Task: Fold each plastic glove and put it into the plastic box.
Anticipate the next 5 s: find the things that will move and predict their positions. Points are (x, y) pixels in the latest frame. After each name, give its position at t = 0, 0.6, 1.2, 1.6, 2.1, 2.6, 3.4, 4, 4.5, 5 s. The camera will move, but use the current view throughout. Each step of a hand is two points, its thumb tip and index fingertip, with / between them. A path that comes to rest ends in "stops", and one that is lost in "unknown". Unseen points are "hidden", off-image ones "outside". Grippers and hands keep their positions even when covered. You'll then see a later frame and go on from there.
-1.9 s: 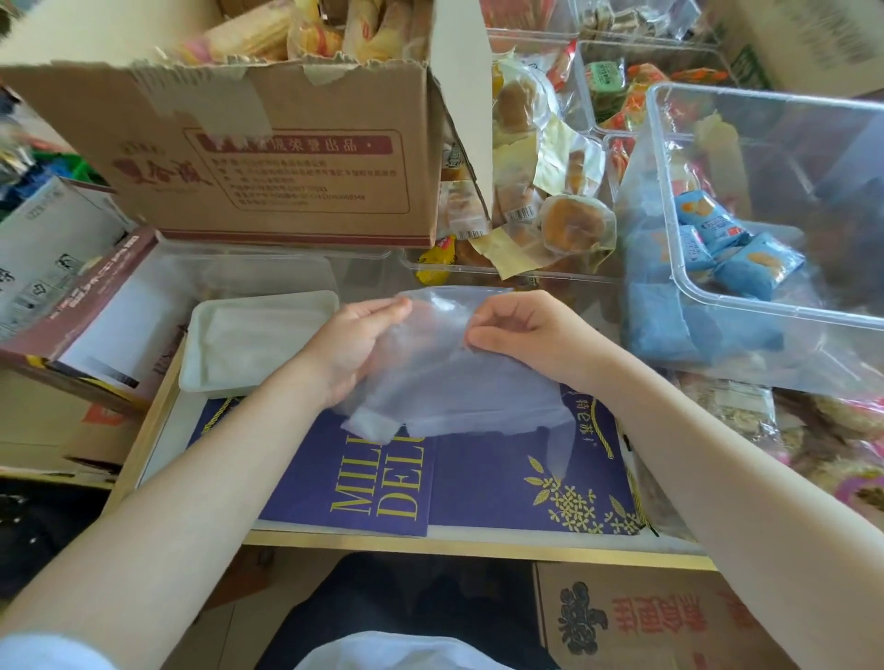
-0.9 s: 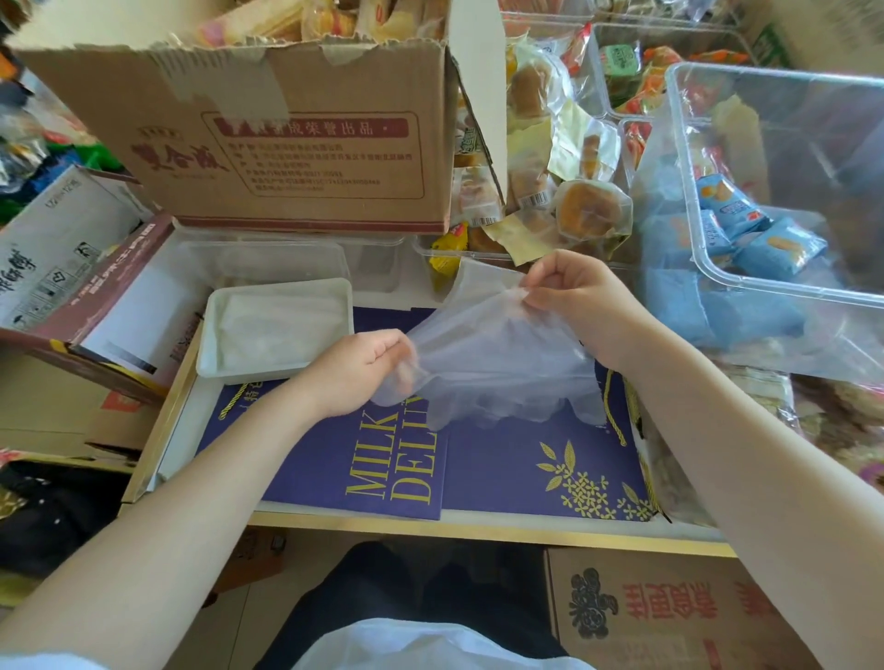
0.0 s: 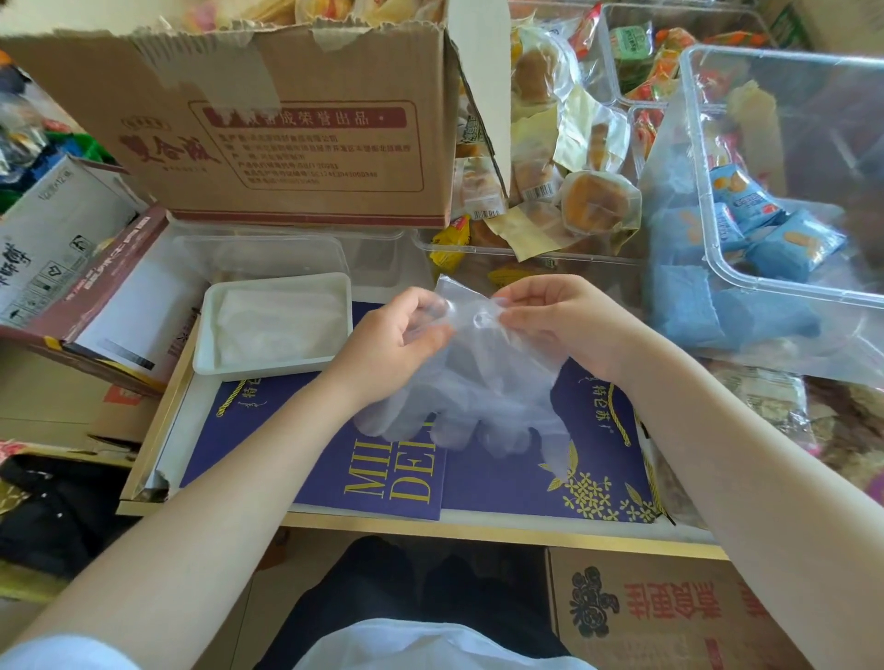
clear plastic gloves: (472, 376) (481, 361) (480, 359) (482, 333) (453, 336) (389, 282) (340, 333) (328, 335) (329, 366) (261, 337)
left hand: (452, 325)/(450, 308) (429, 306)/(439, 326) (423, 304)/(442, 324) (431, 295)/(437, 312) (387, 299)/(399, 315) (269, 219)/(324, 248) (318, 250)/(335, 273) (340, 303)/(338, 283) (323, 318)/(326, 273) (237, 287)/(241, 303)
right hand: (495, 321)/(491, 306) (534, 305)/(500, 323) (510, 355)/(506, 340) (526, 300)/(515, 323) (489, 338)/(487, 351) (436, 310)/(428, 317) (424, 351)/(387, 336) (363, 331)/(372, 331) (346, 323)/(359, 339) (321, 315)/(314, 312)

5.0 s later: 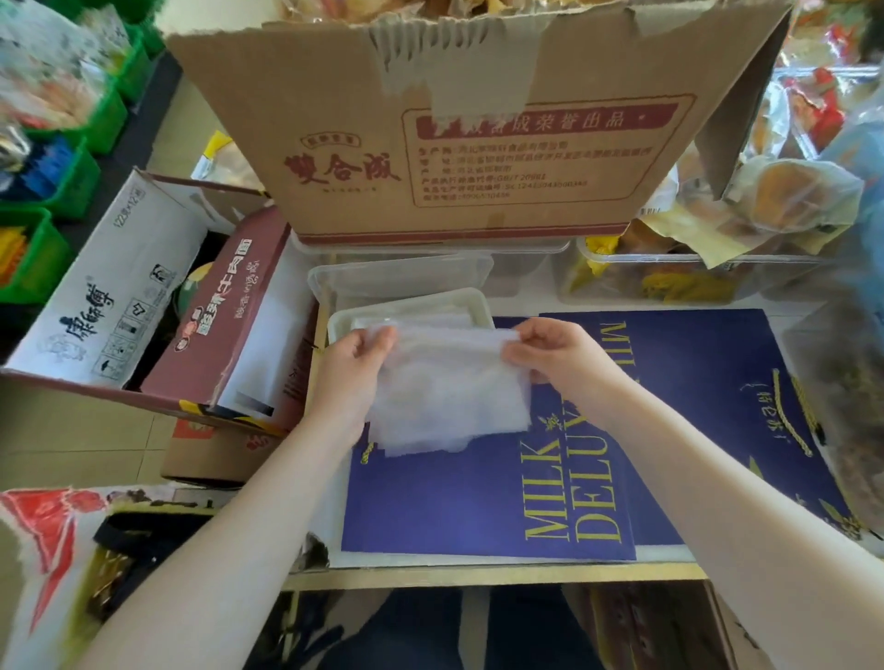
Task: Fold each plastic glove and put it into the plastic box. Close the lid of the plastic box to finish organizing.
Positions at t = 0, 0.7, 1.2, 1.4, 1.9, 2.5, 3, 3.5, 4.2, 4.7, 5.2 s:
clear plastic gloves: (445, 384) (413, 358) (409, 351) (421, 351) (408, 350) (410, 370) (410, 370) (406, 374) (416, 357) (408, 371) (408, 371)
clear plastic lid: (401, 276) (401, 276) (401, 276) (401, 276) (404, 277) (412, 355) (422, 365) (415, 328) (421, 349) (420, 368) (411, 335)
left hand: (391, 323)/(398, 341) (375, 375)/(361, 347) (388, 400)/(389, 353) (371, 385)/(390, 355) (388, 365)/(399, 348) (326, 372)/(336, 354) (340, 358)/(337, 347) (420, 447)/(417, 420) (418, 395)/(415, 375) (317, 398)/(323, 380) (359, 405)/(342, 397)
right hand: (502, 351)/(501, 350) (477, 321)/(475, 312) (439, 387)/(420, 360) (456, 356)/(449, 350) (461, 288)/(441, 252) (491, 323)/(459, 309) (477, 424)/(447, 397) (473, 352)/(454, 332) (477, 402)/(458, 378) (470, 429)/(451, 403) (465, 380)/(447, 360)

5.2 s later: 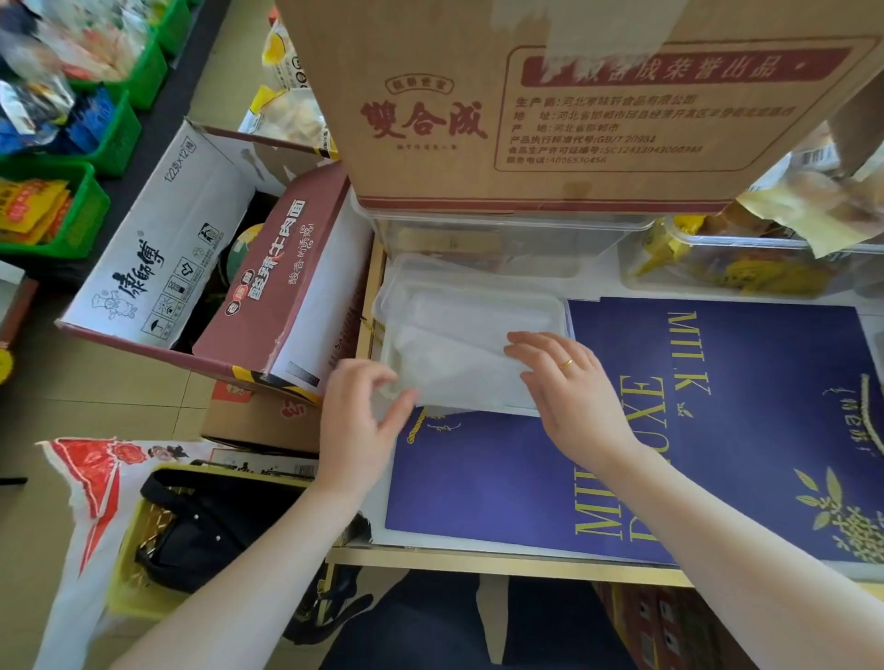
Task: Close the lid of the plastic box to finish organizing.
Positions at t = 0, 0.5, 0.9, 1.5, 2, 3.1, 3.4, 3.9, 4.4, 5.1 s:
clear plastic gloves: (463, 352) (464, 353) (467, 342) (467, 342) (467, 342) (471, 350) (476, 355) (492, 398) (480, 357) (516, 371)
white plastic box: (475, 351) (475, 351) (475, 351) (475, 351) (475, 351) (473, 352) (477, 356) (492, 399) (480, 356) (517, 371)
clear plastic lid: (472, 312) (481, 304) (471, 339) (475, 348) (478, 345) (474, 353) (478, 359) (493, 405) (478, 361) (511, 375)
left hand: (417, 384)/(398, 373) (451, 386)/(442, 397) (430, 368)/(420, 381) (369, 367)/(363, 343) (402, 333)/(410, 306) (389, 332)/(392, 322) (417, 264)/(414, 283) (445, 293)/(436, 328) (387, 286)/(410, 304) (455, 278)/(461, 290)
right hand: (528, 365)/(510, 342) (547, 358)/(529, 337) (527, 391)/(510, 372) (529, 413)/(505, 395) (533, 410)/(513, 387) (565, 314)/(557, 316) (535, 278)/(540, 304) (448, 318)/(505, 344) (572, 289)/(560, 349) (553, 275)/(555, 334)

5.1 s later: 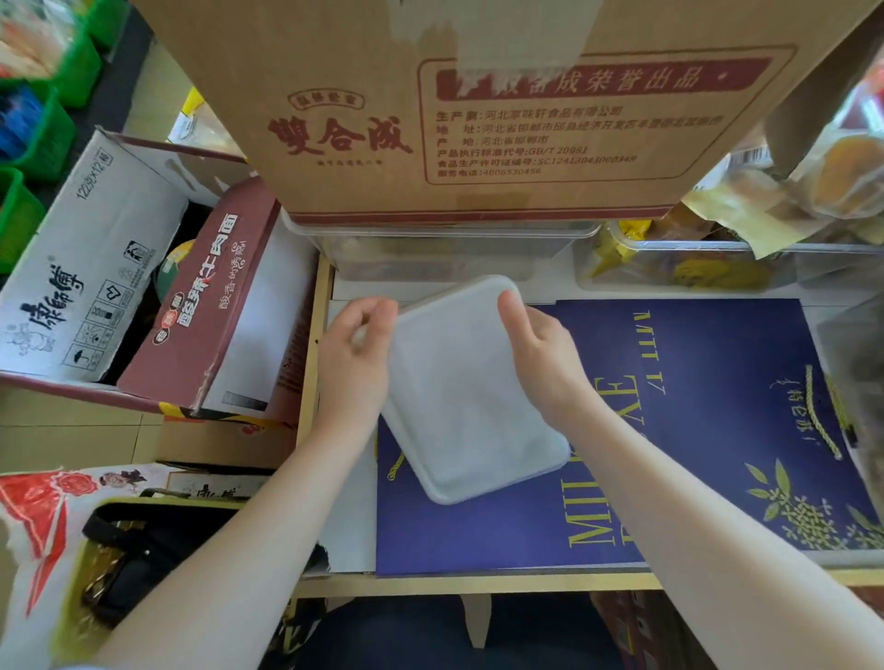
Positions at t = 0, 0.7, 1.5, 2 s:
clear plastic gloves: (464, 391) (467, 420) (456, 408) (452, 349)
white plastic box: (464, 392) (467, 422) (453, 408) (452, 349)
clear plastic lid: (464, 390) (467, 419) (453, 406) (452, 347)
left hand: (392, 300)/(403, 310) (384, 373)/(385, 354) (460, 368)/(420, 356) (401, 336)/(402, 323)
right hand: (497, 290)/(504, 348) (527, 305)/(541, 352) (565, 308)/(532, 364) (509, 384)/(503, 368)

